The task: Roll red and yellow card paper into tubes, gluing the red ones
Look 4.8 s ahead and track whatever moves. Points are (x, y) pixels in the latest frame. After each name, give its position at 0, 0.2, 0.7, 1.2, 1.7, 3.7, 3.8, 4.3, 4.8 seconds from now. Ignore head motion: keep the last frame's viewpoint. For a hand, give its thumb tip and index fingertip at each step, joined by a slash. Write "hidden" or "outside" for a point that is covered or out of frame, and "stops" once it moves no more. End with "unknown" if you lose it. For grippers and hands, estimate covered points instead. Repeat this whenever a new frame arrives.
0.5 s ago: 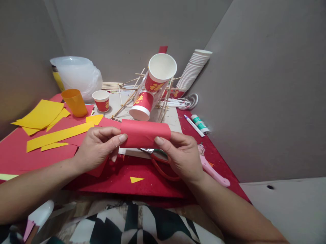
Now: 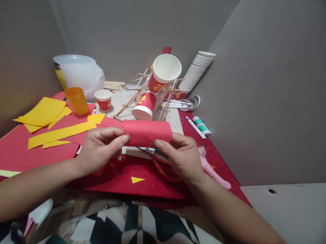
curled red card sheet: (147, 134) (148, 133) (148, 132) (155, 126) (141, 149) (131, 132) (130, 132) (134, 133) (134, 134)
left hand: (129, 137)/(124, 150) (130, 139)/(126, 151) (126, 138)/(131, 137) (111, 129)/(108, 150) (131, 147)/(137, 142) unknown
right hand: (153, 141)/(151, 133) (152, 141)/(151, 135) (161, 132)/(158, 127) (164, 126)/(159, 123) (150, 139)/(143, 137) (151, 141)/(151, 132) (151, 141)/(150, 134) (153, 140)/(144, 141) (151, 141)/(147, 146)

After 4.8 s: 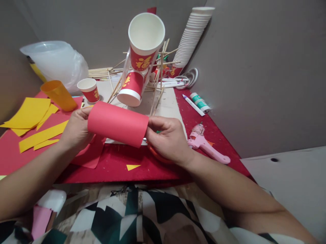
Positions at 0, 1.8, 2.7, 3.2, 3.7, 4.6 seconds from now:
curled red card sheet: (118, 123) (124, 141) (117, 125) (115, 121) (119, 123) (123, 139)
left hand: (116, 126)/(109, 117) (102, 127)/(100, 134) unknown
right hand: (138, 128)/(134, 134) (127, 138)/(129, 141) (126, 138)/(133, 154) (127, 130)/(134, 150) (132, 133)/(131, 131) (127, 146)/(130, 145)

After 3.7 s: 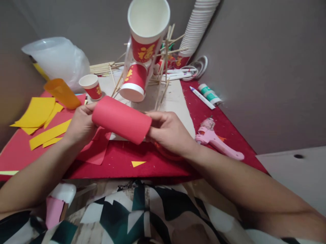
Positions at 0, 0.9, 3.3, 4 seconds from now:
curled red card sheet: (122, 120) (126, 136) (126, 123) (127, 137)
left hand: (116, 111)/(112, 114) (104, 126)/(102, 135) (95, 109)/(104, 118) (114, 132)/(113, 139)
right hand: (135, 130)/(134, 128) (131, 143)/(134, 142) unknown

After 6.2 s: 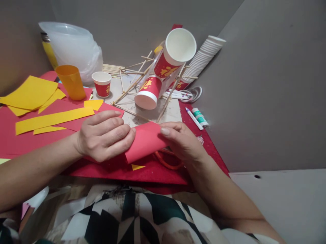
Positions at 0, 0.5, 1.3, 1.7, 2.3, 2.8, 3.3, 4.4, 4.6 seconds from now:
curled red card sheet: (146, 140) (147, 136) (156, 117) (152, 118) (148, 121) (148, 121) (146, 118) (146, 119) (144, 117)
left hand: (128, 136)/(132, 140) (129, 137)/(137, 139) (152, 128)/(138, 134) (146, 124)/(128, 139) (139, 129)/(133, 126) (138, 127)/(130, 129) (136, 123)/(123, 132) (139, 120)/(121, 128) (134, 118)/(119, 123)
right hand: (158, 130)/(155, 137) (153, 127)/(154, 129) (168, 120)/(165, 128) (161, 124)/(155, 121) (156, 126)/(151, 122) (155, 126)/(151, 122) (157, 123)/(149, 122) (155, 126)/(149, 125) (157, 125)/(153, 126)

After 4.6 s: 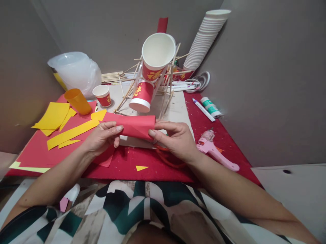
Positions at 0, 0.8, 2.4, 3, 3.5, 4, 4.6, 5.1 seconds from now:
curled red card sheet: (135, 126) (133, 121) (141, 135) (148, 132) (147, 138) (144, 138) stops
pink hot glue gun: (211, 148) (211, 148) (184, 127) (190, 126) (186, 126) (206, 153) (168, 161) (164, 162)
left hand: (126, 129)/(116, 133) (122, 124)/(115, 126) (132, 140)/(131, 133) (134, 143)/(135, 135) (133, 135)/(126, 144) (135, 136)/(130, 137) (137, 136)/(131, 141) (136, 136)/(131, 140)
right hand: (148, 132)/(146, 133) (219, 133)/(213, 127) (161, 132)/(165, 134) (164, 135)/(169, 136) (162, 135)/(168, 134) (179, 163)/(175, 153) (154, 165)/(164, 166) (151, 166)/(162, 166)

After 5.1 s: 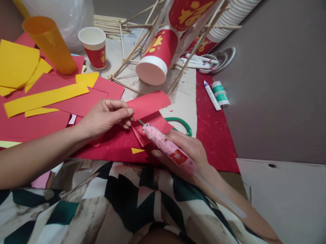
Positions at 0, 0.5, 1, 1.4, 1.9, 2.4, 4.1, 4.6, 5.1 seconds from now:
pink hot glue gun: (168, 147) (167, 146) (166, 146) (167, 146) (170, 144) (176, 142) (202, 133) (192, 138) (182, 142)
right hand: (151, 150)/(163, 151) (151, 148)/(165, 152) (150, 149)/(165, 151) (151, 148)/(166, 152) (154, 145)/(168, 149) (159, 142)/(172, 149) (181, 134)/(175, 126) unknown

